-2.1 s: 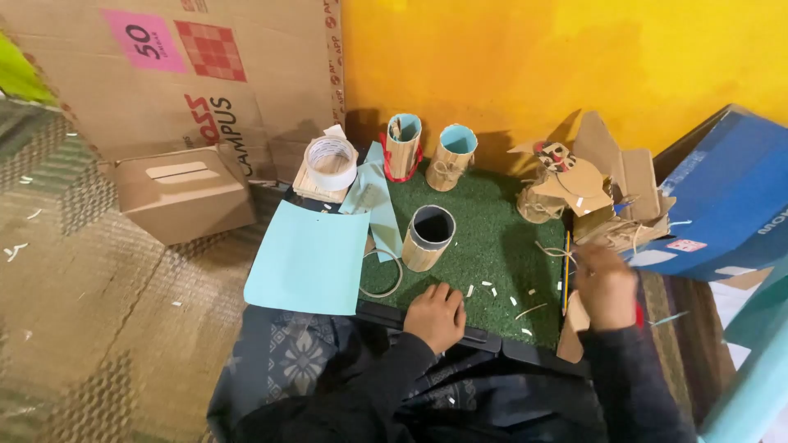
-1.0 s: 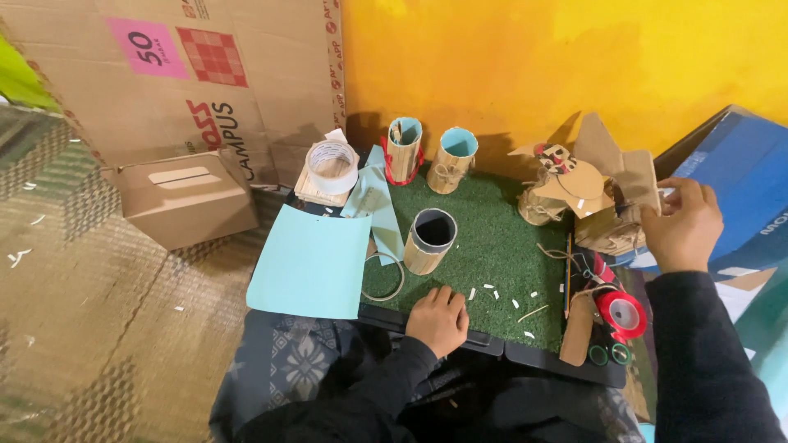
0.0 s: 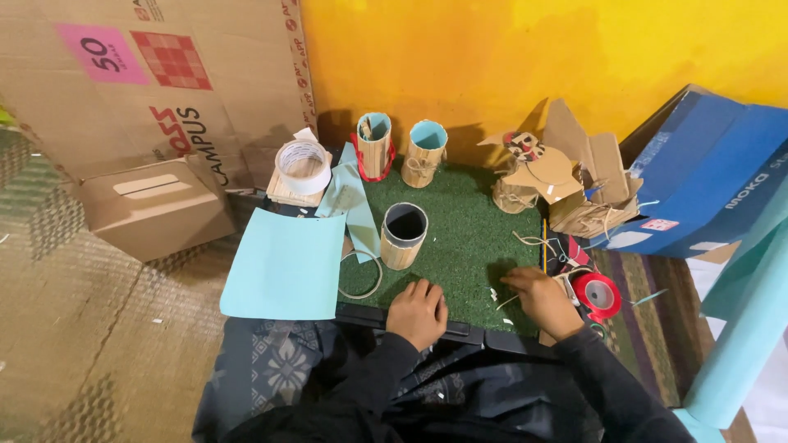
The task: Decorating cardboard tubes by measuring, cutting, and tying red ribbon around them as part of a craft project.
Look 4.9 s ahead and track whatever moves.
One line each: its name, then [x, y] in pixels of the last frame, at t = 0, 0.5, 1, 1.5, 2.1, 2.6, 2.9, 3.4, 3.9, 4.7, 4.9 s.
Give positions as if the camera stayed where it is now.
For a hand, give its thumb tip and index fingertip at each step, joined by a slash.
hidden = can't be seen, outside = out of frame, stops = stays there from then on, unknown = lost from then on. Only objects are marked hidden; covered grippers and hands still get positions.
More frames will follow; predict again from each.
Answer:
bunch of small white scraps: [504, 285] [507, 289] [501, 290] [507, 306] [596, 181] hidden hidden hidden hidden hidden hidden
right hand: [518, 289]/[503, 283] [518, 295]/[509, 286] [510, 295]/[502, 289] [520, 316]/[512, 307] [627, 189]/[622, 180] [624, 187]/[614, 180] [612, 198]/[607, 192] [544, 280]/[552, 277] [515, 330]/[508, 318] [624, 194]/[631, 169] [606, 196]/[622, 170]

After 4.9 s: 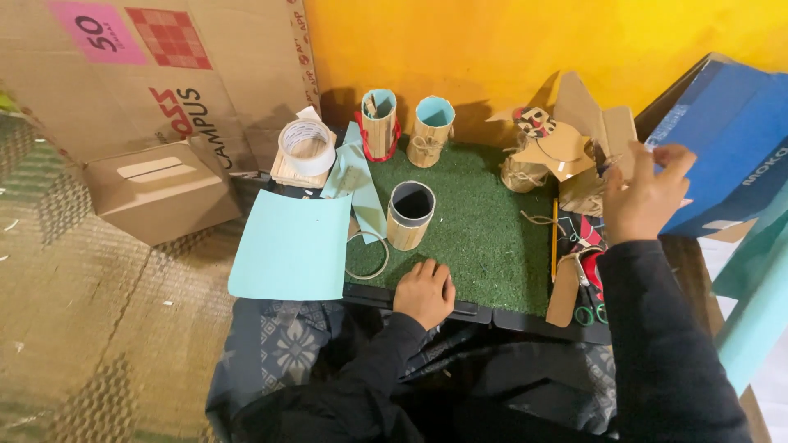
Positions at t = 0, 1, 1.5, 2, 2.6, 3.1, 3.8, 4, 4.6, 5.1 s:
red ribbon spool: [592, 267] [592, 267] [592, 267] [592, 267] [592, 267] [606, 274] [674, 272] [622, 308] [548, 267] [547, 264]
left hand: [446, 278]/[442, 274] [445, 280]/[442, 275] [446, 281]/[443, 278] [451, 280]/[444, 279] [448, 280]/[445, 276] [450, 279]/[445, 279] [450, 284]/[447, 277] [491, 323]/[487, 282] [380, 289]/[386, 305] [410, 290]/[410, 291]
right hand: [617, 173]/[634, 145] [471, 342]/[471, 339] [436, 376]/[435, 367] [564, 237]/[565, 231] [629, 171]/[637, 158] [606, 277]/[621, 276] [693, 275]/[703, 248] [638, 312]/[653, 271] [558, 268]/[571, 249] [469, 287]/[461, 252]

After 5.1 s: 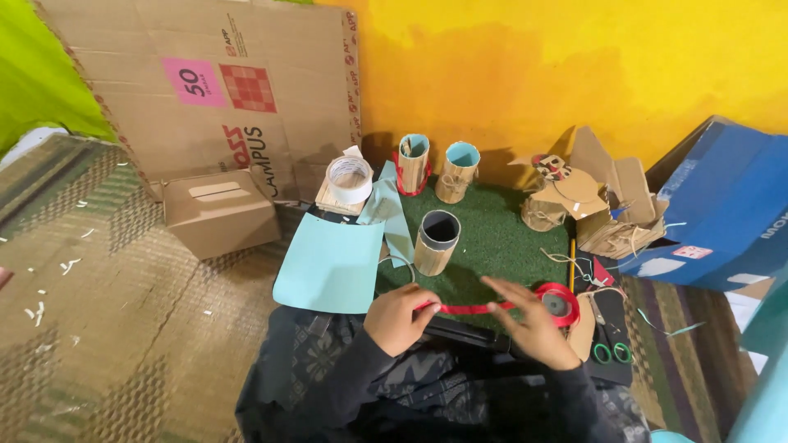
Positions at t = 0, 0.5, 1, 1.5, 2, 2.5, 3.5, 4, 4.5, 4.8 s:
stick-covered tube with dark interior: [436, 244] [436, 244] [436, 244] [436, 244] [436, 244] [436, 244] [436, 244] [457, 241] [491, 244] [493, 252]
left hand: [433, 307]/[433, 308] [387, 273]/[388, 273] [399, 233]/[402, 235] [419, 222]/[413, 217] [440, 225]/[445, 222] [441, 220]/[443, 221] [406, 219]/[416, 201] [467, 264]/[442, 229] [491, 264]/[479, 226] [490, 270]/[483, 229]
right hand: [489, 310]/[482, 277] [491, 300]/[488, 293] [498, 251]/[491, 249] [490, 233]/[484, 232] [465, 230]/[461, 218] [465, 232]/[459, 223] [475, 242]/[471, 237] [537, 313]/[535, 302] [549, 351]/[548, 342] [550, 353]/[549, 343]

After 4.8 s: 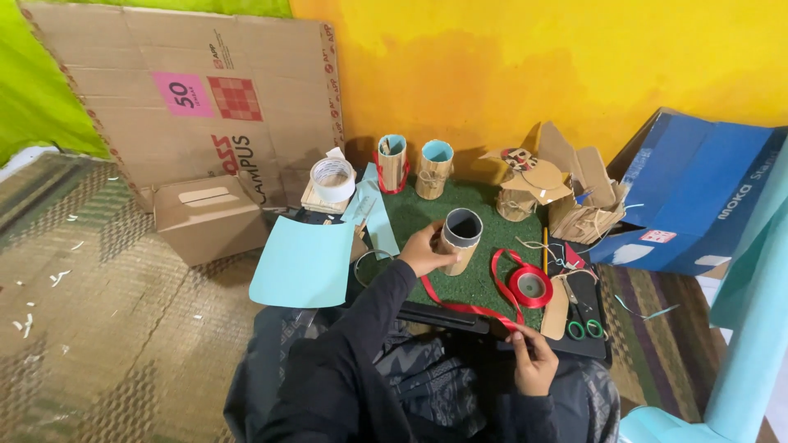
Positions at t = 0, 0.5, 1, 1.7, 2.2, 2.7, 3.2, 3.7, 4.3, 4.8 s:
green-handled scissors: [580, 316] [580, 316] [580, 316] [580, 314] [573, 318] [561, 312] stops
left hand: [457, 260]/[450, 223] [461, 318]/[459, 299] [488, 361]/[487, 317] [433, 323]/[439, 331] [431, 327]/[436, 335] [416, 335]/[423, 344] [437, 330]/[445, 331] [447, 350]/[435, 348] [446, 351]/[441, 345] [445, 348]/[439, 341]
right hand: [516, 334]/[515, 325] [522, 340]/[519, 331] [527, 338]/[524, 330] [583, 321]/[598, 305] [572, 324]/[589, 310] [483, 348]/[467, 346] [478, 342]/[459, 337] [464, 349]/[469, 352] [453, 348]/[450, 342] [461, 341]/[459, 338]

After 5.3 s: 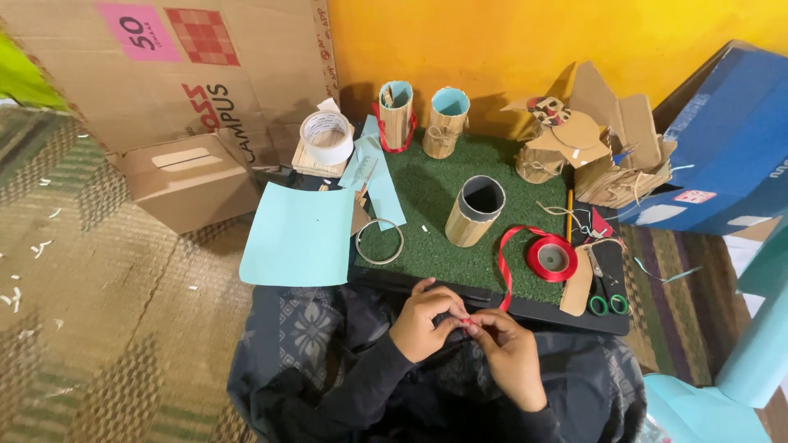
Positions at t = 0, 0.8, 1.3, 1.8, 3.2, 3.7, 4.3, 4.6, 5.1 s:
left hand: [460, 324]/[457, 323] [457, 310]/[453, 307] [463, 311]/[461, 310] [454, 309]/[455, 310] [465, 318]/[467, 314] [460, 313]/[456, 310] [446, 299]/[445, 297] [445, 298]/[448, 298] [460, 313]/[461, 310]
right hand: [472, 331]/[467, 325] [463, 327]/[470, 315] [472, 325]/[472, 319] [485, 323]/[483, 324] [471, 328]/[473, 309] [474, 322]/[475, 310] [477, 324]/[485, 304] [473, 326]/[476, 314] [478, 317]/[473, 308]

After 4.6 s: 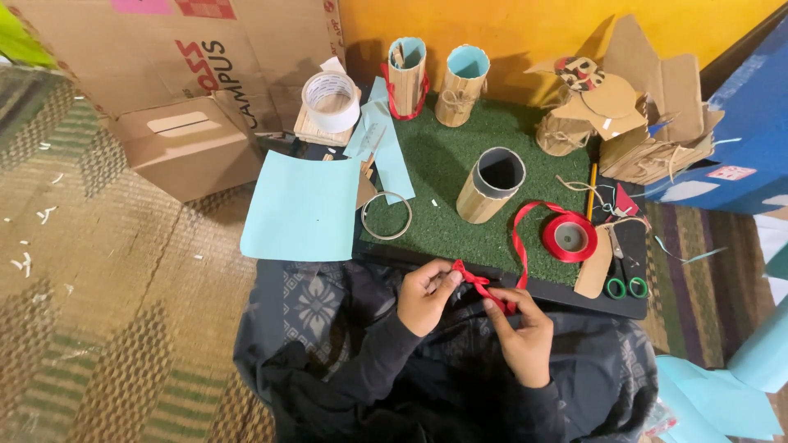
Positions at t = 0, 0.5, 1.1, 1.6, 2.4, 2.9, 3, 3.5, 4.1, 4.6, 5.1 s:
left hand: [457, 278]/[461, 278] [474, 295]/[475, 292] [480, 302]/[481, 283] [471, 293]/[478, 289] [476, 303]/[478, 297] [475, 295]/[477, 293] [475, 296]/[477, 290] [477, 297]/[478, 291] [481, 301]/[477, 291] [490, 303]/[488, 283] [473, 293]/[478, 266]
right hand: [486, 307]/[490, 295] [491, 298]/[486, 289] [491, 297]/[487, 287] [492, 302]/[496, 289] [484, 305]/[488, 297] [482, 304]/[485, 291] [482, 304]/[485, 292] [485, 301]/[485, 293] [493, 298]/[487, 294] [493, 300]/[491, 294] [502, 296]/[499, 286]

